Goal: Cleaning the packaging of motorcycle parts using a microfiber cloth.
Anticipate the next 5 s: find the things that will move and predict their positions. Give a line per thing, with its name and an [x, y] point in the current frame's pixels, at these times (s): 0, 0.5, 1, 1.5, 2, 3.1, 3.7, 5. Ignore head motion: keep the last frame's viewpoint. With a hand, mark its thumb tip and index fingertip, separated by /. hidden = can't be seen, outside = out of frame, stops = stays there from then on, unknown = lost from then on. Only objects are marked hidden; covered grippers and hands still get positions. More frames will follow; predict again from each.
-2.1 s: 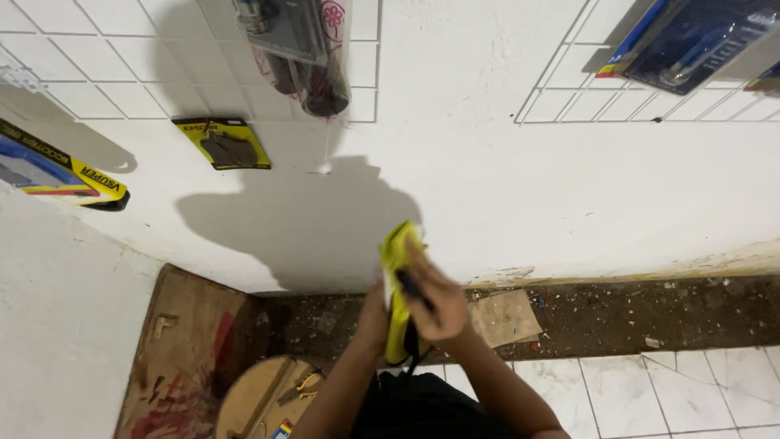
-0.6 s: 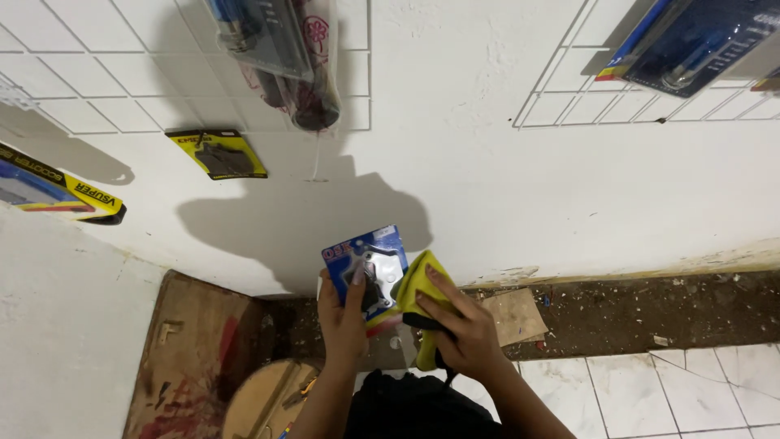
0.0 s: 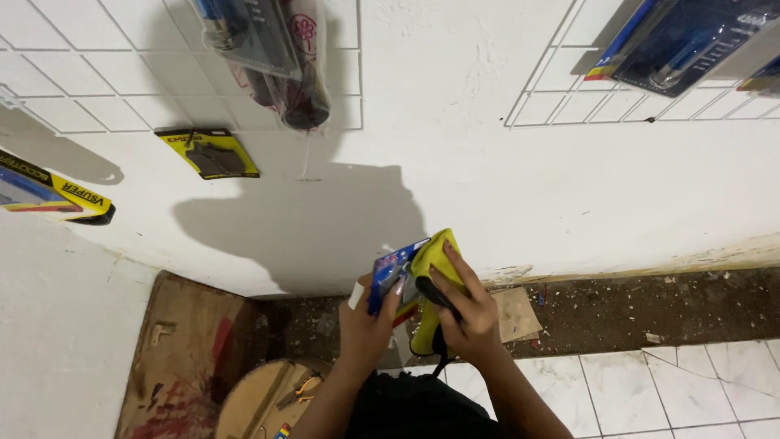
yellow microfiber cloth: [435, 280] [427, 280] [384, 301] [429, 309] [390, 323] [399, 292] [369, 311] [390, 299]
blue brake pad package: [396, 279] [396, 284] [408, 267] [402, 290] hidden [375, 288] [361, 271] [337, 274]
left hand: [397, 294]/[394, 279] [403, 296]/[391, 273] [403, 307]/[389, 264] [405, 304]/[400, 269] [384, 327]/[378, 326] [360, 286]/[373, 275] [335, 287]/[354, 276] [307, 292]/[315, 277]
right hand: [442, 298]/[431, 273] [438, 291]/[426, 264] [406, 315]/[384, 307] [437, 313]/[425, 305] [399, 320]/[384, 311] [411, 310]/[392, 283] [395, 327]/[371, 312] [400, 320]/[384, 315]

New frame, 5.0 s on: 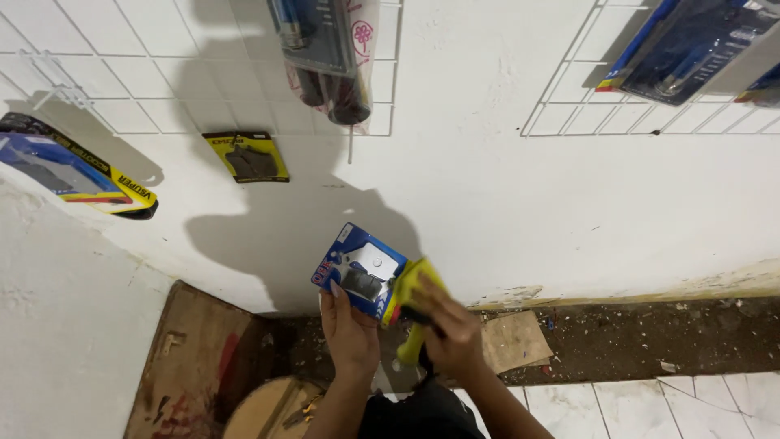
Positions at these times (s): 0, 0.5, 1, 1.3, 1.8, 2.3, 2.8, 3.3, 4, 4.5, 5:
yellow microfiber cloth: [412, 298] [418, 298] [395, 304] [395, 297] [388, 303] [381, 319] [392, 290] [387, 290] [396, 299] [390, 315] [399, 297]
blue brake pad package: [362, 273] [362, 268] [373, 262] [379, 266] [381, 265] [376, 267] [380, 263] [384, 259] [383, 283] [386, 268] [381, 302]
left hand: [334, 289]/[341, 276] [329, 281]/[338, 268] [347, 285]/[363, 275] [356, 286]/[378, 290] [351, 294]/[392, 274] [354, 308]/[387, 287] [365, 310]/[378, 280] [351, 299]/[396, 286] [360, 302]/[400, 298] [362, 306]/[392, 311] [370, 310]/[394, 320]
right hand: [421, 318]/[406, 312] [422, 321]/[412, 300] [401, 322]/[391, 310] [410, 310]/[398, 302] [406, 329]/[389, 311] [399, 333]/[381, 320] [401, 310]/[383, 295] [399, 320]/[385, 297] [399, 321]/[384, 301] [399, 329]/[384, 305] [401, 316]/[386, 298]

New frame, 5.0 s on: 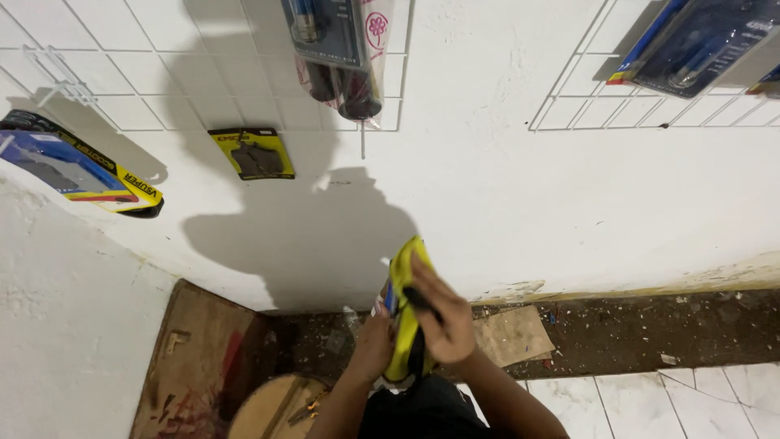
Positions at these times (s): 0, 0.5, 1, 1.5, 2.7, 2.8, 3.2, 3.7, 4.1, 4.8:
yellow microfiber cloth: [408, 293] [388, 312] [400, 297] [406, 294] [408, 298] [398, 312] [403, 309] [396, 322] [393, 322] [409, 299]
blue brake pad package: [386, 299] [390, 264] [386, 262] [395, 267] [393, 266] [386, 261] [389, 262] [376, 266] [369, 259] [390, 257]
left hand: [376, 306]/[400, 317] [359, 298]/[399, 292] [356, 290]/[396, 281] [364, 291]/[401, 287] [367, 290]/[404, 282] [357, 285]/[397, 270] [358, 287]/[406, 278] [337, 288]/[396, 270] [325, 279]/[375, 244] [383, 285]/[399, 287]
right hand: [411, 312]/[396, 294] [406, 332]/[389, 315] [416, 321]/[397, 297] [415, 320]/[402, 296] [419, 325]/[404, 299] [415, 338]/[397, 319] [420, 332]/[402, 306] [413, 343]/[394, 326] [414, 350]/[388, 325] [422, 320]/[411, 302]

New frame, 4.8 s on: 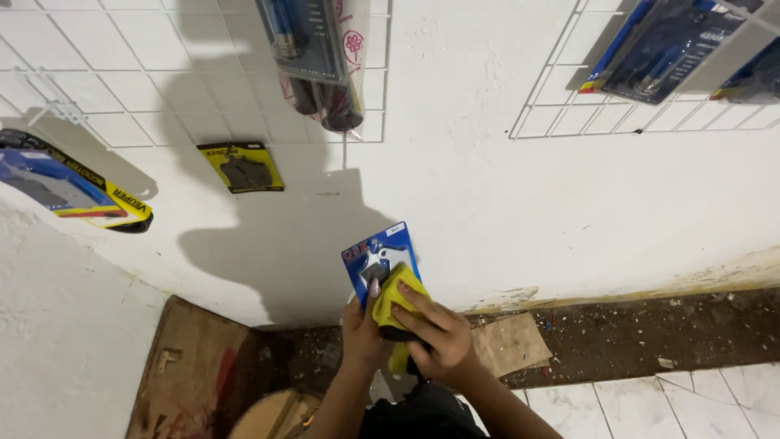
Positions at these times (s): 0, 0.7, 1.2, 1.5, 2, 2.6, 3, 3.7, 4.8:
yellow microfiber cloth: [400, 306] [396, 303] [399, 296] [393, 309] [405, 299] [419, 293] [425, 287] [410, 293] [401, 301]
blue brake pad package: [381, 266] [378, 267] [380, 270] [376, 268] [378, 277] [394, 279] [398, 287] [394, 276] [376, 282]
left hand: [375, 293]/[391, 295] [374, 295]/[384, 286] [373, 296]/[385, 291] [370, 293]/[381, 280] [375, 298]/[386, 292] [394, 314]/[399, 309] [401, 318]/[404, 301] [397, 319]/[397, 291] [372, 314]/[382, 307]
right hand: [412, 326]/[402, 309] [409, 327]/[398, 305] [413, 314]/[399, 297] [415, 324]/[394, 310] [419, 317]/[403, 303] [431, 308]/[420, 287] [434, 302]/[422, 283] [420, 310]/[410, 293] [412, 323]/[398, 303]

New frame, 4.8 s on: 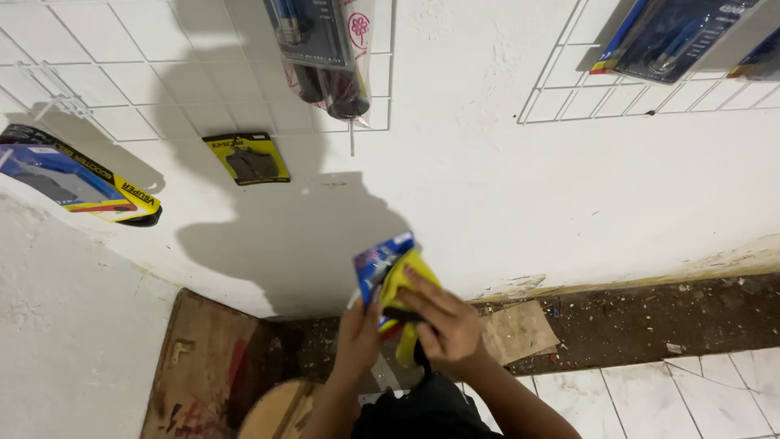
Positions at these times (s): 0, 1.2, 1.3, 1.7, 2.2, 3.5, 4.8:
yellow microfiber cloth: [407, 293] [411, 293] [414, 292] [401, 317] [433, 296] [436, 296] [456, 291]
blue brake pad package: [381, 273] [361, 266] [361, 265] [363, 261] [368, 273] [404, 296] [416, 302]
left hand: [377, 306]/[387, 298] [356, 292]/[356, 270] [357, 289]/[357, 266] [356, 286]/[357, 265] [360, 295]/[357, 275] [393, 315]/[397, 297] [405, 322]/[409, 305]
right hand: [418, 315]/[404, 295] [423, 315]/[408, 302] [425, 310]/[411, 295] [419, 323]/[401, 324] [445, 312]/[428, 300] [436, 308]/[426, 291] [453, 271]/[447, 251]

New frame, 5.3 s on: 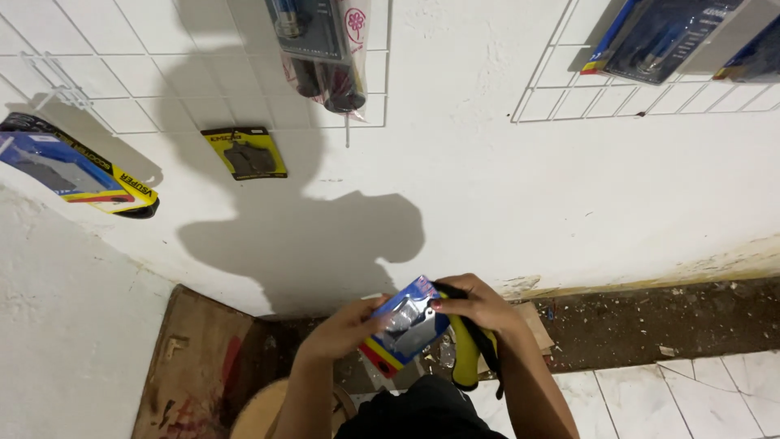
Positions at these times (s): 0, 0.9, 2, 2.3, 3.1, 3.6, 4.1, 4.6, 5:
yellow microfiber cloth: [464, 332] [436, 271] [420, 295] [425, 291] [409, 290] [384, 304] [418, 278] [414, 278] [423, 279]
blue brake pad package: [405, 326] [382, 284] [373, 292] [375, 288] [392, 292] [403, 264] [395, 293] [391, 299] [397, 292]
left hand: [389, 317]/[402, 312] [378, 296]/[380, 294] [358, 296]/[367, 291] [362, 295]/[373, 293] [389, 321]/[391, 301] [388, 327]/[390, 317] [396, 320]/[398, 310] stops
right hand: [435, 309]/[423, 302] [445, 295]/[427, 275] [433, 310]/[409, 298] [439, 302]/[414, 292] [415, 307]/[402, 281] [397, 327]/[383, 302] [420, 291]/[410, 263] [416, 301]/[406, 271] [426, 291]/[414, 261]

